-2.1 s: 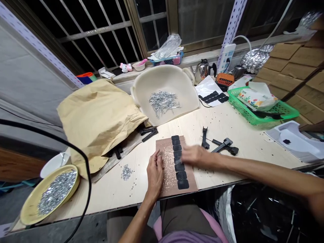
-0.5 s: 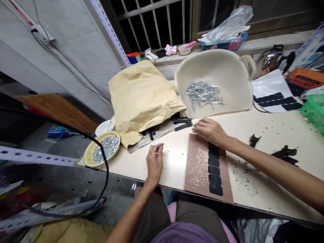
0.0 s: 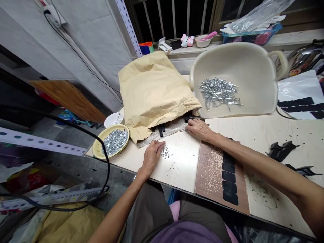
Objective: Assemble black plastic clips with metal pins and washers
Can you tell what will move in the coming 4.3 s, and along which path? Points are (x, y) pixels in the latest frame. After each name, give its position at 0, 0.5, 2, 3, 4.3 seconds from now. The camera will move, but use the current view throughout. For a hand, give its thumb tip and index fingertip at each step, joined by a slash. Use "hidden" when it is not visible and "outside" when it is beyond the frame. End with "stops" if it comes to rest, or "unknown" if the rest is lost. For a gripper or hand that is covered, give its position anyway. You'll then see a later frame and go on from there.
black plastic clip with pin: (191, 124) (191, 137) (200, 145) (242, 145) (241, 152)
left hand: (164, 146)/(167, 143) (165, 145)/(165, 147) (192, 141)/(191, 140) (218, 149)/(209, 137) (214, 155)/(209, 144)
right hand: (188, 129)/(187, 130) (188, 139)/(183, 138) (201, 145)/(200, 146) (242, 144)/(238, 144) (242, 154)/(239, 157)

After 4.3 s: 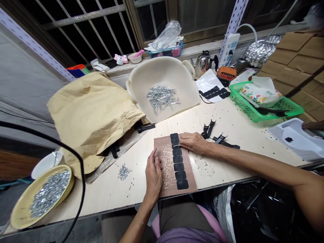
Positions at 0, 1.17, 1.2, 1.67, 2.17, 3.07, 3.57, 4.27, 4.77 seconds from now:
bunch of black plastic clips with pins: (219, 139) (233, 131) (241, 131) (300, 228) hidden hidden hidden hidden hidden
bunch of black plastic clips: hidden hidden hidden hidden hidden (112, 142) (119, 145) (116, 146) (116, 157)
left hand: (159, 158)/(156, 149) (167, 157)/(160, 146) (168, 157)/(161, 146) (236, 223)/(240, 205) (165, 177)/(167, 166) (110, 144)/(111, 139) (118, 150)/(115, 146) (122, 152)/(120, 149) (125, 158)/(129, 153)
right hand: (180, 147)/(182, 149) (230, 128)/(221, 121) (238, 130)/(228, 121) (309, 240)/(291, 212) (248, 165)/(239, 149) (128, 126)/(126, 124) (130, 134)/(130, 129) (142, 132)/(140, 130) (116, 143)/(121, 140)

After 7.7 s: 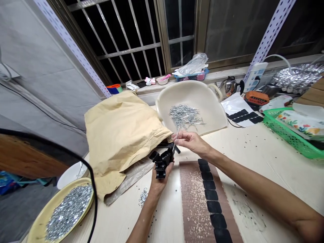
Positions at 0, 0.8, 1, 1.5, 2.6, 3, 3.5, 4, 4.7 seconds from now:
bunch of black plastic clips: (163, 161) (158, 162) (156, 158) (164, 156) (155, 157) (167, 156) (165, 157) (156, 152) (168, 152)
metal pin: hidden hidden (197, 120) (172, 138) hidden hidden hidden hidden hidden
left hand: (174, 164)/(172, 158) (171, 162)/(167, 156) (165, 161)/(164, 155) (174, 162)/(172, 157) (166, 161)/(164, 156) (169, 165)/(168, 156) (169, 165)/(168, 157) (165, 158)/(162, 157) (175, 161)/(172, 157)
right hand: (175, 141)/(173, 141) (194, 126)/(197, 125) (198, 127)/(196, 122) (174, 134)/(172, 127) (186, 128)/(187, 127) (178, 129)/(174, 133) (178, 119)/(177, 119) (181, 126)/(181, 127) (174, 138)/(169, 143)

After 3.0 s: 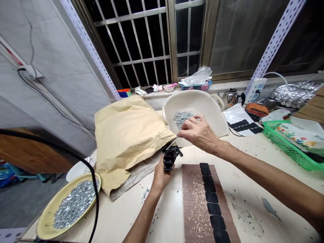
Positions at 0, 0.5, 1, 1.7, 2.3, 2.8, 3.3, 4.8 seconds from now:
bunch of black plastic clips: (171, 157) (170, 157) (162, 151) (174, 152) (167, 152) (165, 151) (173, 153) (173, 147)
left hand: (173, 166)/(172, 157) (173, 164)/(173, 157) (170, 158)/(167, 157) (179, 161)/(176, 158) (174, 158)/(171, 154) (174, 157)/(170, 155) (184, 159)/(179, 155) (179, 151)/(175, 147)
right hand: (184, 132)/(180, 135) (183, 124)/(182, 124) (185, 131)/(185, 132) (181, 140)/(175, 144) (184, 132)/(186, 134) (189, 134)/(184, 126) (173, 143)/(171, 129) (173, 152)/(170, 143)

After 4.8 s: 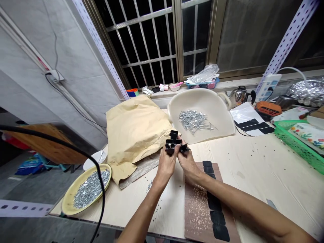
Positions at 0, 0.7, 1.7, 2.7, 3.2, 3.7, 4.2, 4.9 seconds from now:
bunch of black plastic clips: (175, 144) (168, 148) (177, 151) (174, 152) stops
black plastic clip with pin: hidden hidden hidden (178, 161) (179, 185) (198, 186) (205, 186) (211, 188)
black plastic clip with pin: hidden hidden (172, 165) (166, 168) stops
left hand: (180, 147)/(178, 144) (170, 148)/(173, 145) (167, 160)/(169, 146) (162, 193)/(161, 195) (167, 185)/(167, 184) (170, 182)/(169, 181) (175, 181)/(174, 176) (181, 180)/(180, 177)
right hand: (175, 149)/(173, 140) (166, 151)/(167, 144) (173, 166)/(174, 166) (181, 163)/(176, 164) (178, 186)/(173, 182) (183, 184)/(177, 181) (188, 185)/(183, 182) (191, 184)/(191, 183)

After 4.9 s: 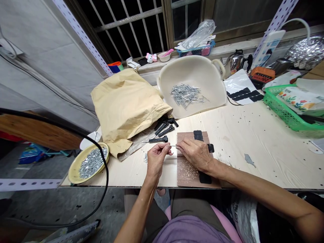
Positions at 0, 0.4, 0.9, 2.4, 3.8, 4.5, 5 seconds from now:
black plastic clip with pin: (195, 147) (195, 149) (195, 148) (221, 145) (238, 142) stops
black plastic clip with pin: (158, 140) (158, 140) (158, 140) (158, 140) (155, 141) (155, 142) (154, 156)
left hand: (170, 146)/(170, 144) (173, 146)/(173, 144) (181, 147)/(180, 148) (186, 145)/(186, 139) (139, 160)/(141, 157) (143, 161)/(146, 159) (137, 158)/(139, 159)
right hand: (179, 148)/(179, 147) (180, 148)/(181, 147) (188, 148)/(187, 150) (206, 144)/(207, 148) (154, 143)/(156, 142) (148, 145)/(147, 145) (149, 161)/(144, 159)

